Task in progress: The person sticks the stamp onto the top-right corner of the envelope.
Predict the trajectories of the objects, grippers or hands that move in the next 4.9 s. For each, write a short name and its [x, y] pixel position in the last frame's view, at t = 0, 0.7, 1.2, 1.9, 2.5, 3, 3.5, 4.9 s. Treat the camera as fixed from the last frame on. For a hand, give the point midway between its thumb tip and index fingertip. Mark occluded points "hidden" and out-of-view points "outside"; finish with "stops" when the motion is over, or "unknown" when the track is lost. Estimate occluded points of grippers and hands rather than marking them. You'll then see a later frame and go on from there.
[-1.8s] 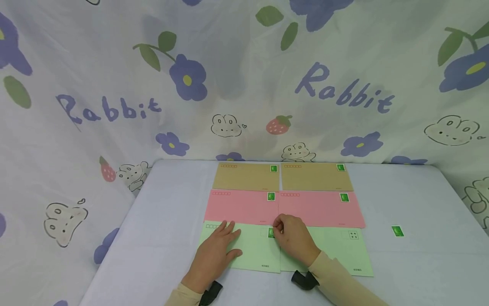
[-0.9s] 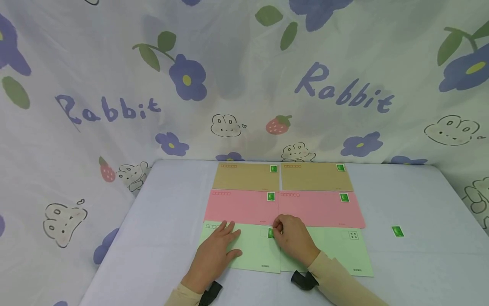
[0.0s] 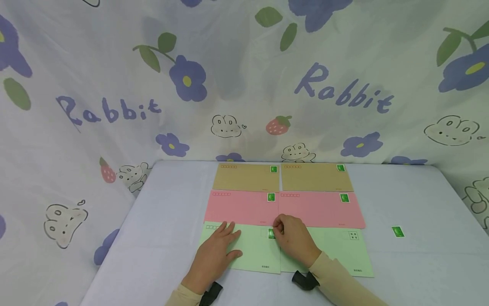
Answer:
left hand: [231, 246] [232, 246] [232, 246] [232, 244] [234, 242] [240, 240] [247, 238] [275, 238]
right hand: [267, 231] [267, 232] [273, 229] [291, 224] [308, 219] [322, 218] [333, 218] [367, 218]

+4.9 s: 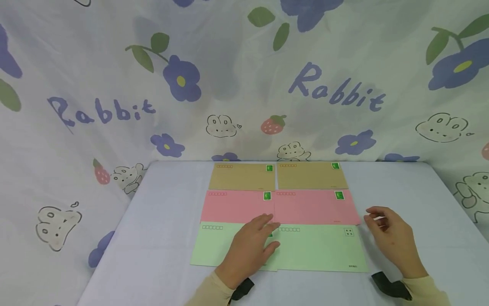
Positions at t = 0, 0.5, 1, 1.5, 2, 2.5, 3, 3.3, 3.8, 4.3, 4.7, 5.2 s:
left hand: [271, 237] [283, 238] [287, 240] [290, 247] unknown
right hand: [362, 215] [371, 214] [382, 215] [389, 223] [390, 226] [390, 228] [389, 227] [391, 227] stops

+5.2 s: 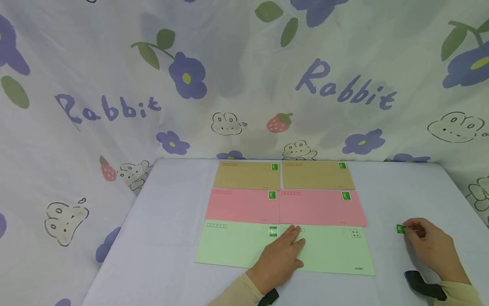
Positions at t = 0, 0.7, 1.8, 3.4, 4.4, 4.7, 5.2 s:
green postage stamp: [401, 229] [403, 225] [400, 223] [383, 224] [372, 225] [369, 226] [363, 229]
right hand: [402, 227] [406, 222] [402, 220] [383, 222] [370, 223] [366, 224] [361, 226]

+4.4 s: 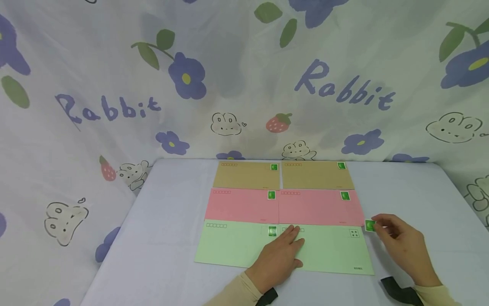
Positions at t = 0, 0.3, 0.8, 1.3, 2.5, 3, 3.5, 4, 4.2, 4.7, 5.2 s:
green postage stamp: [371, 225] [367, 226] [362, 229] [359, 230] [355, 233] [354, 234] [354, 234] [354, 234] [354, 234] [354, 234] hidden
right hand: [369, 223] [365, 224] [360, 226] [357, 227] [352, 231] stops

